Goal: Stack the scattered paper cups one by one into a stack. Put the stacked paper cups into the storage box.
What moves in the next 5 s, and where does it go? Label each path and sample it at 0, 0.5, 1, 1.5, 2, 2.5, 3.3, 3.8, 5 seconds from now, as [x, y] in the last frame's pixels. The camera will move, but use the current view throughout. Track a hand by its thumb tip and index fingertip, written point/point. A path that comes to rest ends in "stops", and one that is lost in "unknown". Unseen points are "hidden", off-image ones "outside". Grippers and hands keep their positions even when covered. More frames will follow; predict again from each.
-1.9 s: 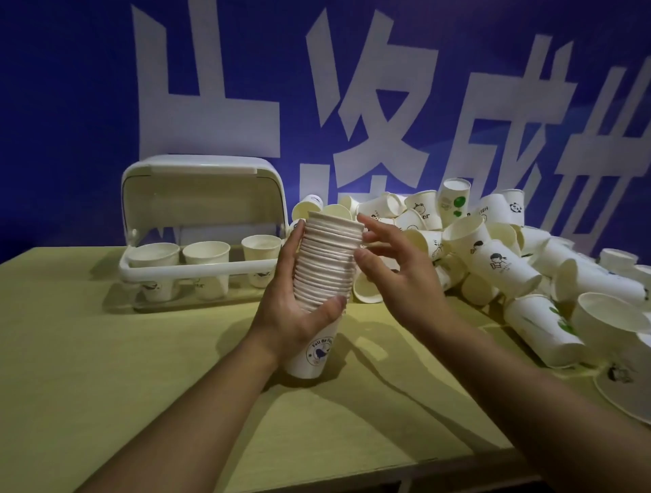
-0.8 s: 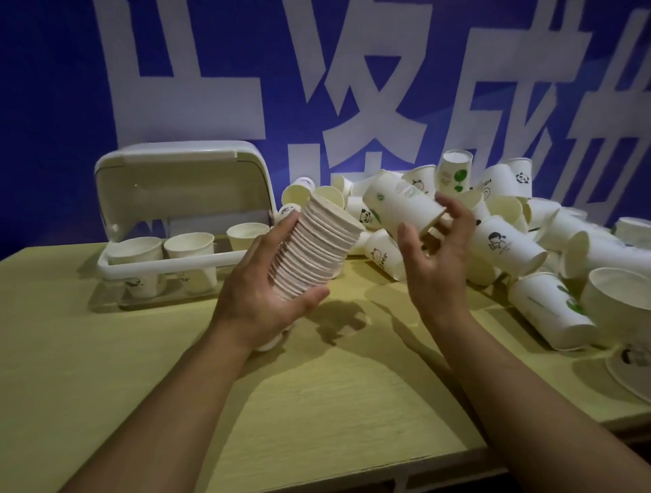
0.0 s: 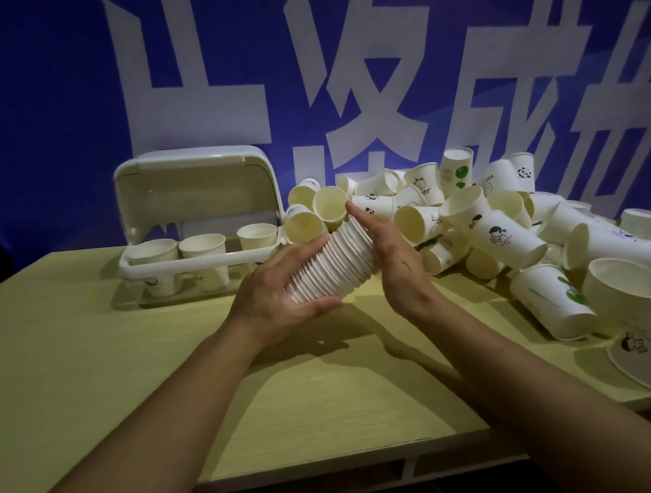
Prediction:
tall stack of paper cups with whale logo: [319, 274] outside [48, 155] [115, 219] [105, 205] [107, 197] stops
paper cup with green leaf print: hidden hidden hidden hidden hidden [130, 169] [186, 194] [204, 240] [204, 240]
paper cup with cartoon child print: hidden hidden hidden hidden hidden hidden [126, 179] [126, 179] [148, 126]
left hand: [344, 302]/[326, 228] [99, 177]/[96, 179] [130, 164]/[81, 146] [165, 230]/[124, 214] [124, 174]/[126, 183] [138, 184]/[134, 177] [193, 187]/[196, 184] [200, 218]/[207, 205] [125, 108]/[129, 116]
right hand: [372, 221]/[349, 199] [224, 223]/[210, 228] [210, 284]/[196, 284] [205, 283]/[194, 283] [210, 285]/[198, 284] [211, 286]/[198, 288] [211, 289]/[198, 293] [210, 290]/[197, 294] [208, 293]/[195, 298]

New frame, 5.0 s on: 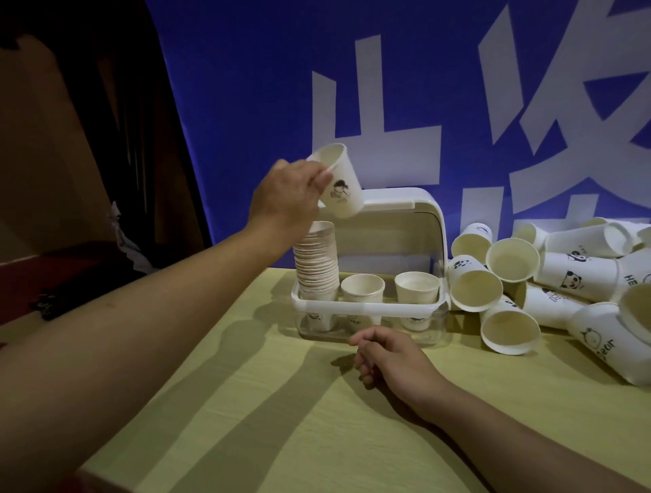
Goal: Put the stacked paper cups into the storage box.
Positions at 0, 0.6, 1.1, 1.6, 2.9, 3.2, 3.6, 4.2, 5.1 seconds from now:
tall stack of paper cups with whale logo: [317, 274] [317, 274] [317, 274] [317, 274] [316, 276] [329, 265] [329, 253] stops
paper cup with cartoon child print: [338, 181] [367, 282] [361, 281] [361, 281] hidden hidden hidden hidden hidden
white paper cup: [316, 228] [316, 228] [320, 229] [316, 221] [364, 271] stops
left hand: [322, 166]/[321, 170] [359, 273]/[373, 266] [314, 227]/[311, 226] [323, 228]/[313, 222] [330, 266]/[276, 234] [347, 267]/[312, 250] [343, 258]/[313, 246] [340, 258]/[311, 245] [442, 300]/[441, 289]
right hand: [362, 343]/[349, 345] [358, 345]/[346, 349] [358, 345]/[345, 349] [357, 346]/[345, 350] [355, 347]/[344, 354] [356, 347]/[344, 353] [356, 349]/[343, 353] [355, 348]/[343, 353] [471, 278]/[461, 267]

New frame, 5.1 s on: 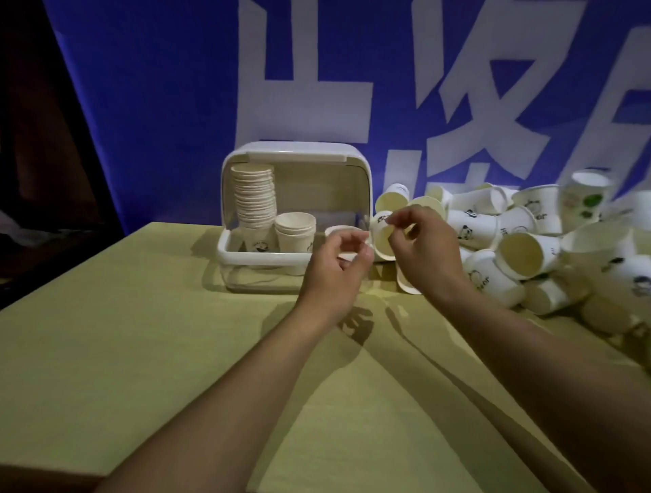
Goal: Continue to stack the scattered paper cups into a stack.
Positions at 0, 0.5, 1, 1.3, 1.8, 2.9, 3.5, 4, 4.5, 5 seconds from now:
paper cup with panda print: [384, 235] [383, 235] [384, 231] [395, 252] outside outside outside outside outside outside
left hand: [369, 245]/[369, 235] [367, 311]/[375, 303] [356, 300]/[365, 290] [371, 303]/[363, 244] outside outside outside outside outside outside
right hand: [393, 226]/[385, 217] [380, 265]/[383, 223] [378, 252]/[391, 215] [377, 268]/[407, 225] outside outside outside outside outside outside

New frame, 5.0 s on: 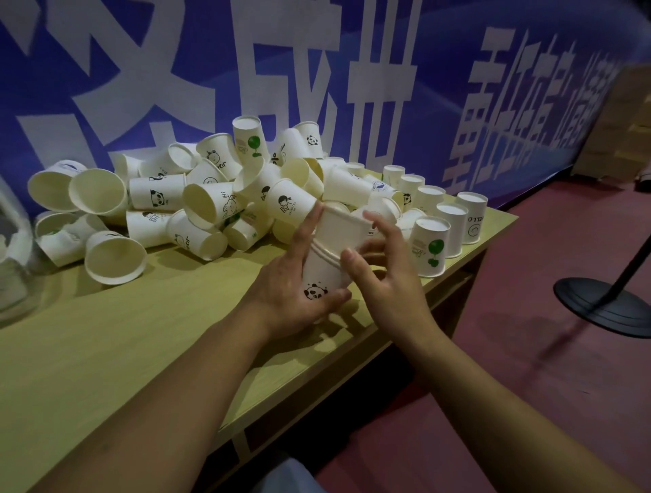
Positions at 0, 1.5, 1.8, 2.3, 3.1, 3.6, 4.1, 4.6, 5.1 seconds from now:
paper cup with panda print: [323, 278] [291, 265] [262, 247] [301, 272] [312, 276] [324, 289] [326, 291] [311, 275] [314, 280]
paper cup with blue whale logo: [382, 211] [297, 206] hidden hidden hidden hidden hidden hidden hidden
paper cup with green leaf print: [342, 245] [342, 245] [311, 270] [340, 184] [322, 238] hidden hidden hidden hidden
paper cup with green leaf print: [429, 246] [429, 246] [429, 246] [429, 246] [416, 242] [412, 244] [354, 216] [320, 234] hidden
paper cup with blue whale logo: [410, 224] [410, 224] [410, 224] [410, 224] [410, 224] [410, 224] [410, 224] [410, 224] [392, 237]
left hand: [352, 290]/[312, 197] [320, 258]/[260, 180] [288, 238]/[240, 198] [327, 277]/[302, 200] [337, 283]/[314, 219] [348, 300]/[332, 231] [355, 305]/[339, 215] [339, 283]/[309, 209] [343, 289]/[319, 217]
right hand: [343, 250]/[363, 213] [325, 204]/[315, 194] [310, 261]/[315, 233] [353, 188]/[368, 141] [387, 241]/[398, 201] [408, 232]/[437, 210] [361, 229]/[386, 187] [358, 244]/[345, 224] [386, 258]/[374, 218]

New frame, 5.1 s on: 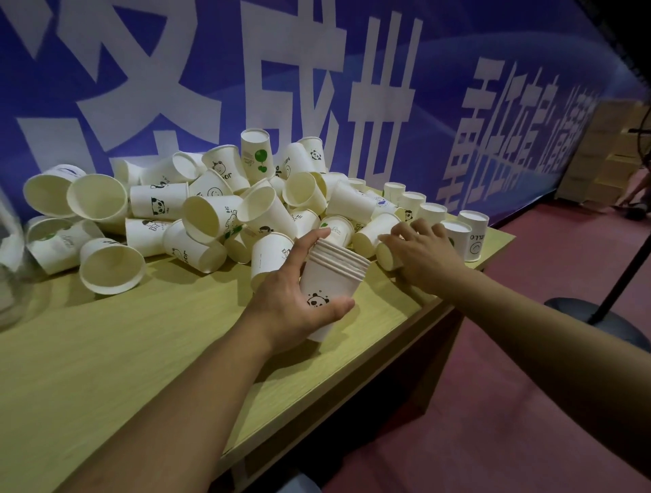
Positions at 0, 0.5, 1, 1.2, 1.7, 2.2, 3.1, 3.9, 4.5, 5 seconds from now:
paper cup with panda print: [324, 293] [329, 299] [327, 293] [317, 286] [315, 285] [322, 291] [317, 290] [324, 298] [311, 287] [315, 291]
paper cup with blue whale logo: [397, 252] [358, 216] [345, 218] [326, 225] hidden hidden hidden hidden hidden hidden
paper cup with dark round print: [351, 203] [351, 203] [351, 203] [351, 203] [345, 199] [349, 187] [334, 225] hidden hidden hidden
paper cup with yellow star print: [374, 234] [374, 234] [374, 234] [374, 234] [374, 234] [374, 234] [381, 242] [355, 194] [319, 202] [337, 218]
left hand: [353, 303]/[331, 229] [357, 308]/[334, 228] [356, 299]/[321, 215] [347, 290]/[302, 204] [344, 288]/[302, 209] [354, 297]/[316, 214] [347, 293]/[303, 207] [354, 303]/[324, 218] [345, 285]/[287, 197] [349, 295]/[303, 202]
right hand: [391, 272]/[379, 232] [362, 234]/[379, 204] [369, 233]/[375, 200] [368, 234]/[358, 223] [342, 222]/[334, 178] [346, 200]/[372, 147] [387, 255]/[363, 228] [362, 197]/[375, 181] [345, 219]/[346, 174] [417, 230]/[424, 199]

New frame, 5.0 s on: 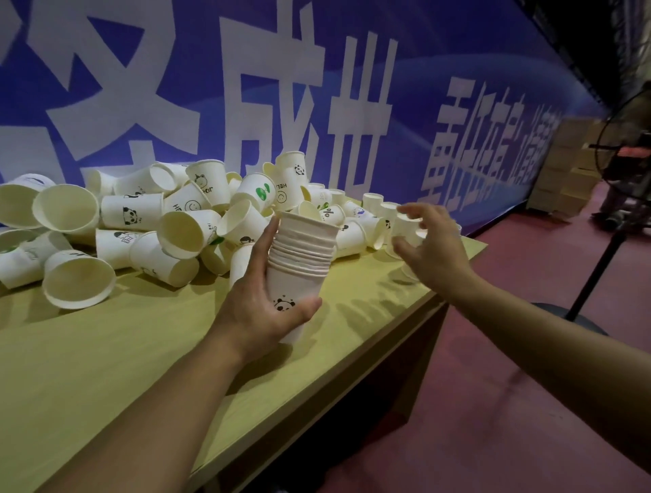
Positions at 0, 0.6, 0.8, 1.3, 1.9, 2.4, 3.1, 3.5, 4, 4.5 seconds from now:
paper cup with panda print: [290, 300] [298, 305] [301, 308] [300, 308] [288, 297] [294, 302] [302, 310] [301, 309] [298, 301] [299, 303]
paper cup with yellow star print: [308, 227] [328, 229] [337, 234] hidden hidden hidden hidden hidden hidden hidden
paper cup with green leaf print: [419, 252] [398, 245] [373, 213] [326, 200] [305, 221] hidden hidden hidden hidden hidden
paper cup with HELLO smiley print: [440, 237] [440, 237] [440, 237] [440, 237] [440, 237] [442, 243] [327, 199] [324, 202] [319, 224] [323, 226]
left hand: [323, 303]/[278, 211] [332, 311]/[293, 220] [330, 316]/[300, 224] [331, 313]/[297, 222] [318, 302]/[276, 215] [325, 307]/[285, 219] [334, 316]/[302, 226] [330, 312]/[295, 227] [331, 305]/[289, 223] [328, 305]/[288, 225]
right hand: [391, 239]/[397, 208] [395, 243]/[422, 222] [372, 225]/[391, 195] [336, 209]/[364, 161] [355, 243]/[348, 220] [437, 236]/[450, 234] [349, 204]/[355, 212] [334, 221]/[353, 168] [376, 236]/[376, 214] [397, 230]/[404, 232]

